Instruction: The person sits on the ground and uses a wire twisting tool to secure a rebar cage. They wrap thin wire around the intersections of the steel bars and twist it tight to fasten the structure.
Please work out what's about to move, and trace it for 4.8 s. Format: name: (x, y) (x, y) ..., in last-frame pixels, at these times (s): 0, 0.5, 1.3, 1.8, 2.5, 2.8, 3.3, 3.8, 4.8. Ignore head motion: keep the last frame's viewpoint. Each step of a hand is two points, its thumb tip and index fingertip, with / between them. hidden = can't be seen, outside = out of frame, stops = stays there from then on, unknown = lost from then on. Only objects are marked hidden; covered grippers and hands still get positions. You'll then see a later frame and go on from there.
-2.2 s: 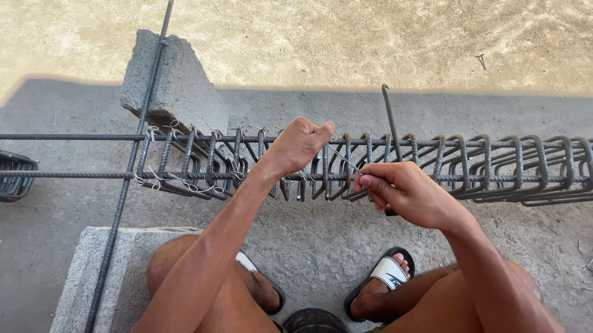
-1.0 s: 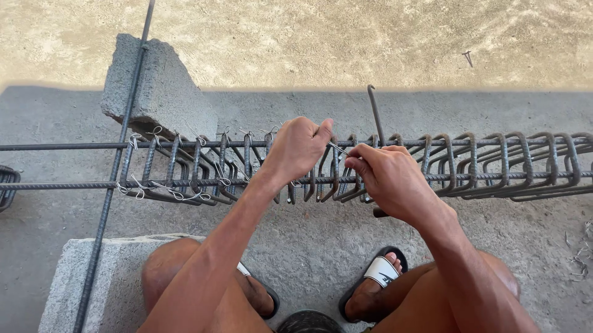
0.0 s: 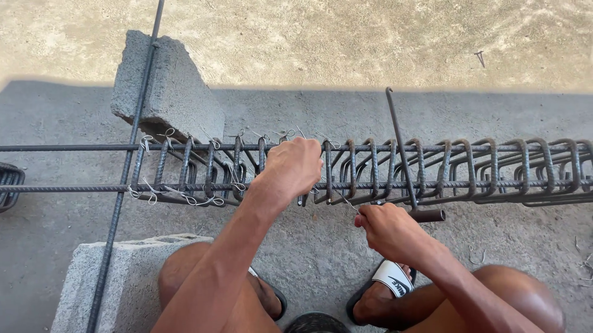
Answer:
thin silver tie wire: (341, 195) (337, 192) (330, 187) (334, 188) (345, 184) (343, 187) (350, 181) (341, 177) (341, 173)
left hand: (314, 166)/(305, 171) (307, 165)/(313, 162) (315, 148)/(304, 146) (321, 152)/(310, 148) (327, 187)/(337, 172) (344, 189)/(326, 162) (340, 184)/(326, 170) (339, 177)/(326, 173) (335, 171)/(317, 177)
right hand: (357, 217)/(366, 233) (344, 205)/(345, 218) (337, 198)/(335, 219) (343, 199)/(347, 219) (349, 187)/(356, 200) (349, 189)/(355, 204) (362, 171)/(364, 201) (400, 168)/(405, 183) (401, 183)/(404, 166)

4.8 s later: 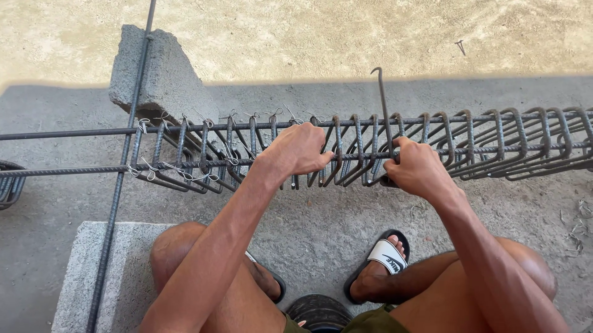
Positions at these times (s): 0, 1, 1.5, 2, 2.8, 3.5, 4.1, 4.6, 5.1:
steel wire twisting hook with T-handle: (387, 130) (372, 240) (363, 239) (342, 242) (348, 239) (350, 235) (357, 238) (362, 232) (360, 232)
left hand: (326, 156)/(310, 162) (327, 153)/(317, 154) (321, 153)/(318, 156) (330, 158)/(319, 158) (331, 155)/(319, 158) (331, 155)/(320, 160) (318, 148)/(329, 147) (325, 153)/(325, 144) (330, 155)/(320, 154)
right hand: (389, 165)/(391, 150) (408, 286)/(378, 268) (399, 282)/(368, 263) (363, 296)/(345, 278) (355, 284)/(359, 265) (357, 279)/(358, 271) (373, 279)/(361, 277) (389, 275)/(379, 273) (381, 268)/(368, 279)

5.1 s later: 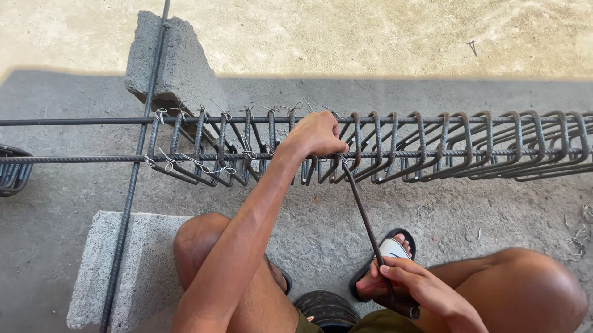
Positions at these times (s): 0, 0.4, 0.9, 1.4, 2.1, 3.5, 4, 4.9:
steel wire twisting hook with T-handle: (370, 229) (370, 222) (375, 220) (388, 231) (397, 213) (355, 229) (354, 230) (379, 227)
left hand: (341, 151)/(331, 149) (341, 150)/(326, 152) (343, 152)/(330, 155) (344, 156)/(330, 158) (339, 153)/(332, 157) (336, 150)/(319, 143) (332, 153)/(318, 143) (342, 152)/(329, 148)
right hand: (389, 265)/(375, 276) (388, 253)/(381, 261) (415, 276)/(395, 269) (413, 267)/(400, 275) (420, 238)/(424, 246) (367, 261)/(361, 286) (365, 262)/(359, 288) (397, 256)/(400, 251)

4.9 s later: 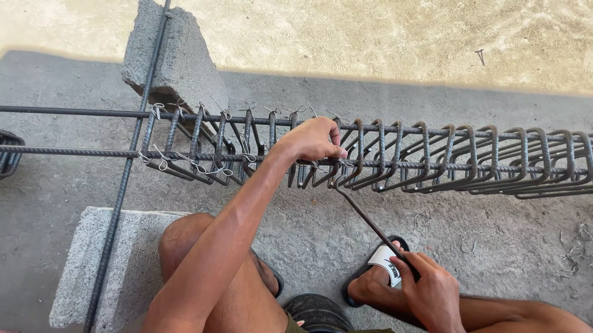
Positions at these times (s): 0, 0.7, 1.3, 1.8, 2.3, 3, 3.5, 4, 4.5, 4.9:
steel wire twisting hook with T-handle: (380, 234) (380, 166) (385, 142) (367, 129) (381, 134) (375, 136) (392, 202) (378, 234) (370, 236) (372, 237)
left hand: (346, 156)/(333, 151) (336, 170)/(339, 158) (338, 156)/(335, 157) (338, 151)/(333, 154) (336, 147)/(335, 148) (338, 158)/(334, 160) (344, 156)/(339, 155) (344, 152)/(336, 151) stops
right hand: (397, 264)/(400, 259) (358, 199)/(354, 206) (351, 175)/(355, 172) (331, 172)/(350, 165) (355, 172)/(357, 166) (349, 163)/(353, 169) (399, 240)/(381, 231) (396, 276)/(369, 270) (390, 268)/(366, 262) (394, 268)/(371, 263)

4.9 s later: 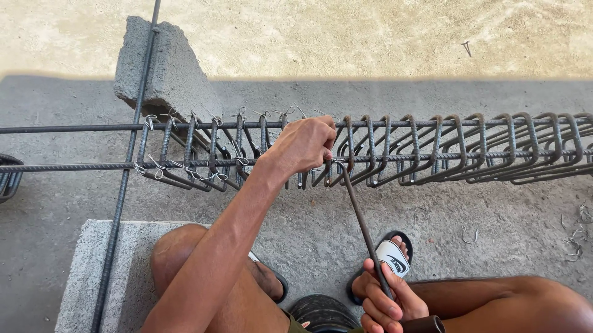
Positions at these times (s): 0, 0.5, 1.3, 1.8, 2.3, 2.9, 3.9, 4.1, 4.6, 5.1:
steel wire twisting hook with T-handle: (367, 238) (374, 239) (381, 242) (388, 241) (383, 234) (378, 232) (408, 190) (405, 192) (409, 212) (376, 236)
right hand: (390, 268)/(367, 263) (394, 261)/(392, 257) (400, 255)/(400, 255) (402, 246)/(411, 250) (395, 243)/(402, 247) (415, 289)/(390, 281) (439, 206)/(434, 192) (428, 210)/(429, 204) (438, 226)/(440, 252) (405, 267)/(397, 290)

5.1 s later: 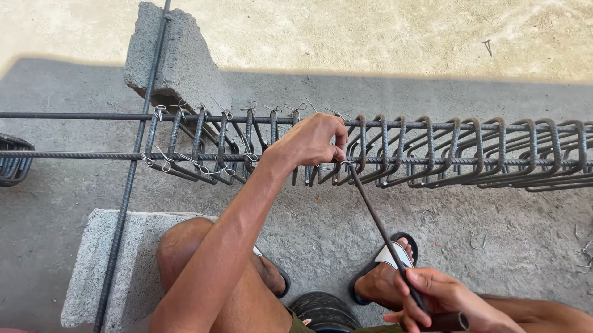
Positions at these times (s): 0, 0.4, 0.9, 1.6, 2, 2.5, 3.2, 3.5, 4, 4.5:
steel wire twisting hook with T-handle: (385, 238) (369, 236) (354, 232) (351, 230) (352, 223) (356, 235) (353, 229) (368, 248) (370, 151) (379, 151)
right hand: (414, 270)/(405, 294) (374, 271)/(364, 282) (350, 250)/(342, 261) (347, 252)/(341, 277) (345, 243)/(341, 252) (353, 249)/(344, 258) (355, 249)/(362, 274) (362, 267)/(362, 286) (352, 165)/(347, 179) (356, 166)/(349, 181)

